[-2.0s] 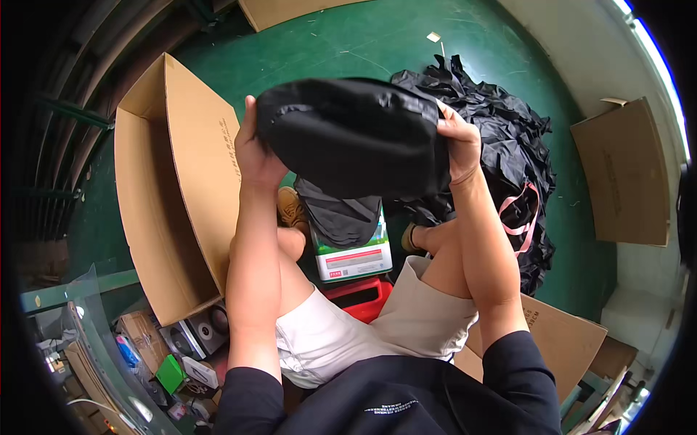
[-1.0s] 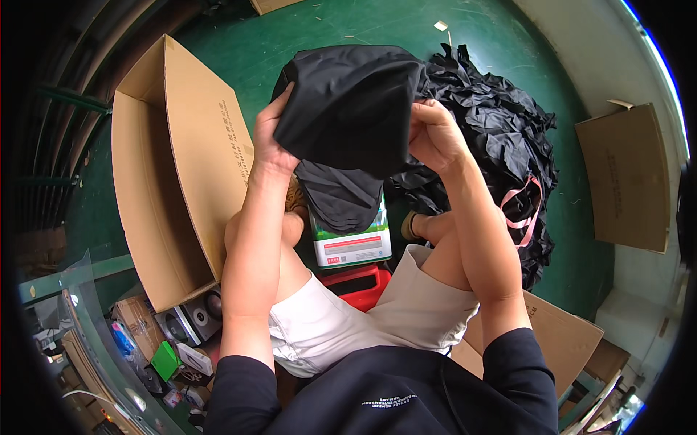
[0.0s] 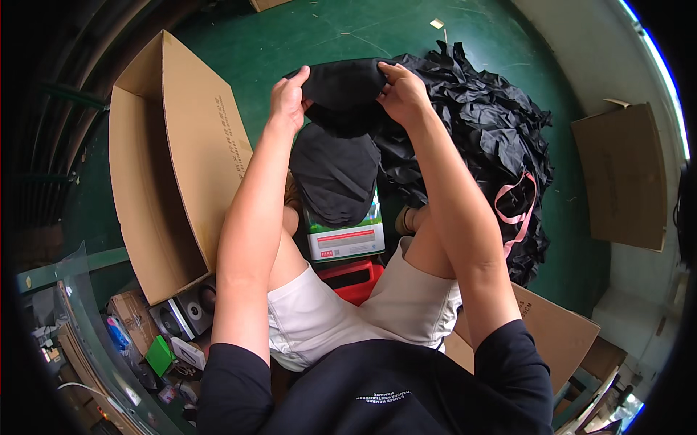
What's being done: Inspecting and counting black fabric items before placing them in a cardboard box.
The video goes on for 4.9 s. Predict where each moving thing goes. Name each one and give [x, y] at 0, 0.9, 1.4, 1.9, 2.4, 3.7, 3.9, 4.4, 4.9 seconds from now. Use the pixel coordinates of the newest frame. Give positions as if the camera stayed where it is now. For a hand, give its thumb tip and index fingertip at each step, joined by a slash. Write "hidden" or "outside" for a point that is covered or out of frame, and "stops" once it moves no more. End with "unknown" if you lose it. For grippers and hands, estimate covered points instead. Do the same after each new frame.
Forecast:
black fabric cap: [344, 94] [336, 163] [336, 173] [342, 175] stops
black fabric cap: hidden hidden hidden hidden [448, 166] [356, 91] [357, 94] [371, 91] [368, 93]
left hand: [307, 65]/[310, 69] [307, 171]/[311, 182] [314, 195]/[309, 201] [311, 198]/[290, 200] [341, 160]/[334, 145] [354, 70]/[362, 70] [353, 72]/[350, 66] [316, 53]/[331, 50] [334, 79]/[340, 73]
right hand: [380, 64]/[380, 64] [360, 176]/[358, 185] [360, 200]/[356, 207] [415, 105]/[414, 109] [441, 183]/[442, 180] [375, 101]/[367, 71] [384, 85]/[377, 70] [398, 64]/[402, 66] [400, 56]/[392, 62]

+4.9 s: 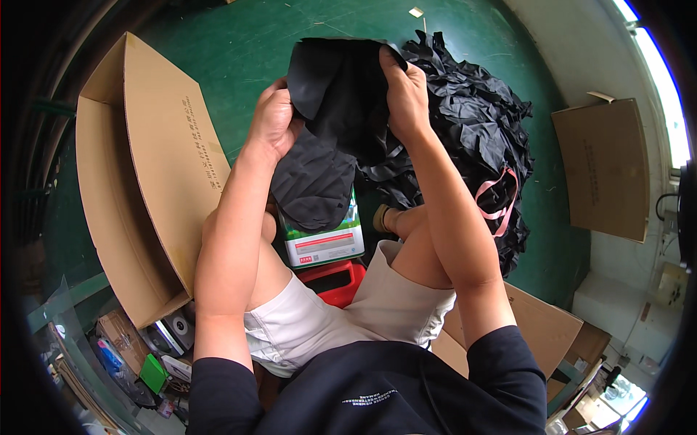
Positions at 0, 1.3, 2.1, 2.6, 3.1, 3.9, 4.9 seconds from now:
black fabric cap: [343, 96] [358, 117] [325, 112] [353, 112] [375, 143] [364, 124] [353, 86]
left hand: [305, 82]/[312, 73] [329, 83]/[333, 66] [255, 63]/[274, 52] [257, 60]/[272, 63] [334, 138]/[343, 123] [256, 70]/[283, 63] [228, 64]/[247, 44]
right hand: [379, 55]/[369, 60] [399, 73]/[384, 67] [400, 77]/[389, 70] [424, 63]/[410, 67] [419, 78]/[408, 89] [476, 70]/[439, 57] [444, 51]/[411, 43]

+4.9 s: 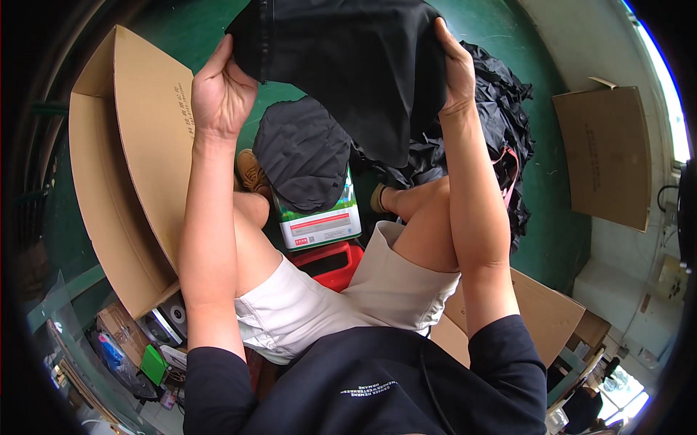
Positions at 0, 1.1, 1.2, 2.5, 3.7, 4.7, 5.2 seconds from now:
black fabric cap: [346, 60] [315, 75] [313, 76] [309, 142] [313, 175] stops
black fabric cap: hidden hidden hidden hidden [428, 196] [295, 85] [277, 97]
left hand: [216, 42]/[235, 21] [276, 45]/[284, 44] [276, 44]/[283, 44] [283, 174]/[286, 181] [292, 184]/[288, 177] [269, 81]/[317, 78] [282, 67]/[308, 60]
right hand: [441, 23]/[406, 14] [360, 40]/[350, 43] [357, 39]/[348, 42] [333, 171]/[336, 172] [435, 201]/[435, 208] [343, 179]/[355, 166] [321, 85]/[343, 62]

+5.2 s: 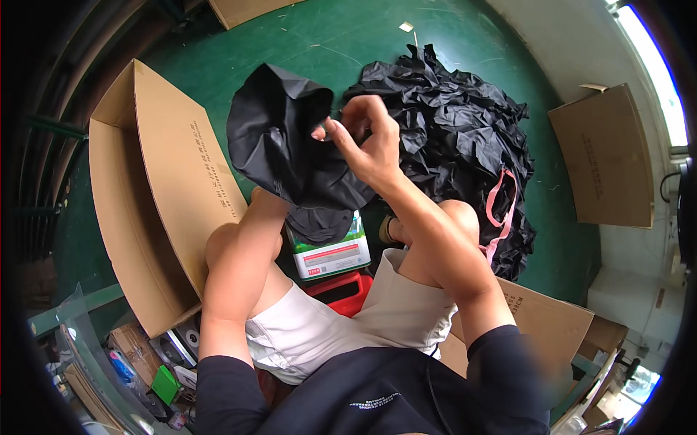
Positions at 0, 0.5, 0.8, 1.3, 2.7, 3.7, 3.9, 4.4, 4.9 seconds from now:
black fabric cap: [289, 139] [360, 144] [366, 130] [350, 125] [356, 135] [321, 113] [329, 126] [325, 127] [300, 78]
left hand: [291, 111]/[314, 104] [314, 115]/[331, 125] [371, 159]/[342, 129] [335, 143]/[309, 112] [259, 105]/[289, 91] [257, 96]/[279, 81] [279, 103]/[294, 93] [286, 105]/[287, 107] [260, 77]/[264, 79]
right hand: [326, 129]/[344, 107] [378, 93]/[384, 85] [382, 94]/[389, 99] [390, 91]/[378, 90] [443, 71]/[417, 70] [395, 85]/[367, 80] [382, 88]/[364, 86] [369, 90]/[362, 96] [345, 67]/[338, 69]

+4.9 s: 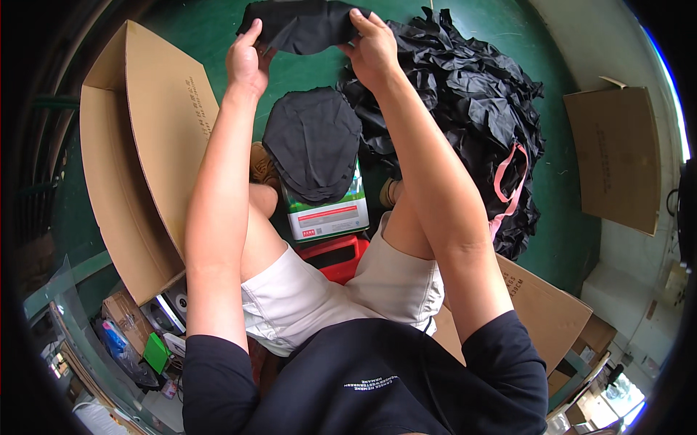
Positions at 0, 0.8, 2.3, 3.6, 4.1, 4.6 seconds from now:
black fabric cap: [304, 26] [315, 138] [326, 139] [320, 141] [315, 150] [315, 150]
left hand: [259, 25]/[265, 28] [292, 154]/[295, 165] [283, 105]/[267, 107] [327, 162]/[303, 145] [335, 186]/[304, 163] [339, 189]/[308, 165]
right hand: [354, 15]/[346, 17] [342, 164]/[348, 163] [340, 172]/[340, 181] [333, 188]/[332, 201] [408, 120]/[403, 124] [446, 148]/[436, 154]

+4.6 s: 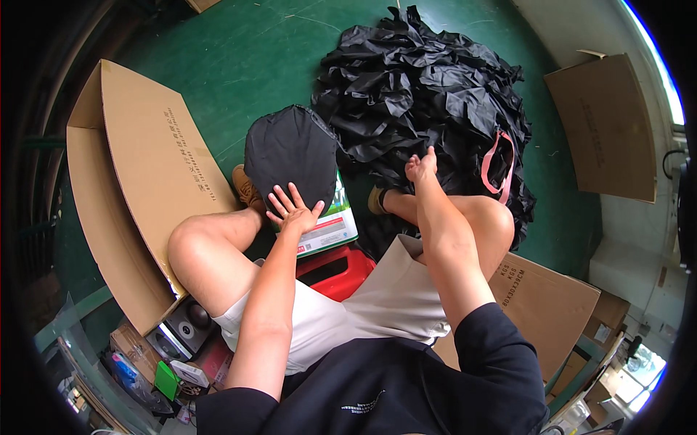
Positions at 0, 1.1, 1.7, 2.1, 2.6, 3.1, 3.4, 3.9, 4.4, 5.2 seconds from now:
black fabric cap: [414, 150] [329, 108] [269, 58] [245, 71] [237, 72] [289, 133] [294, 124] [301, 102] [318, 118] [287, 110]
left hand: [326, 201]/[293, 181] [272, 74]/[309, 108] [260, 67]/[276, 58] [215, 66]/[243, 42] [205, 75]/[216, 54] [297, 98]/[297, 77] [294, 86]/[292, 93] [220, 64]/[232, 66] [244, 79]/[271, 78] [200, 76]/[233, 69]
right hand: [432, 146]/[423, 154] [353, 75]/[357, 86] [308, 67]/[304, 73] [331, 59]/[331, 52] [330, 76]/[322, 63] [311, 94]/[298, 88] [320, 98]/[311, 83] [345, 68]/[334, 65] [360, 54]/[348, 70] [366, 97]/[356, 93]

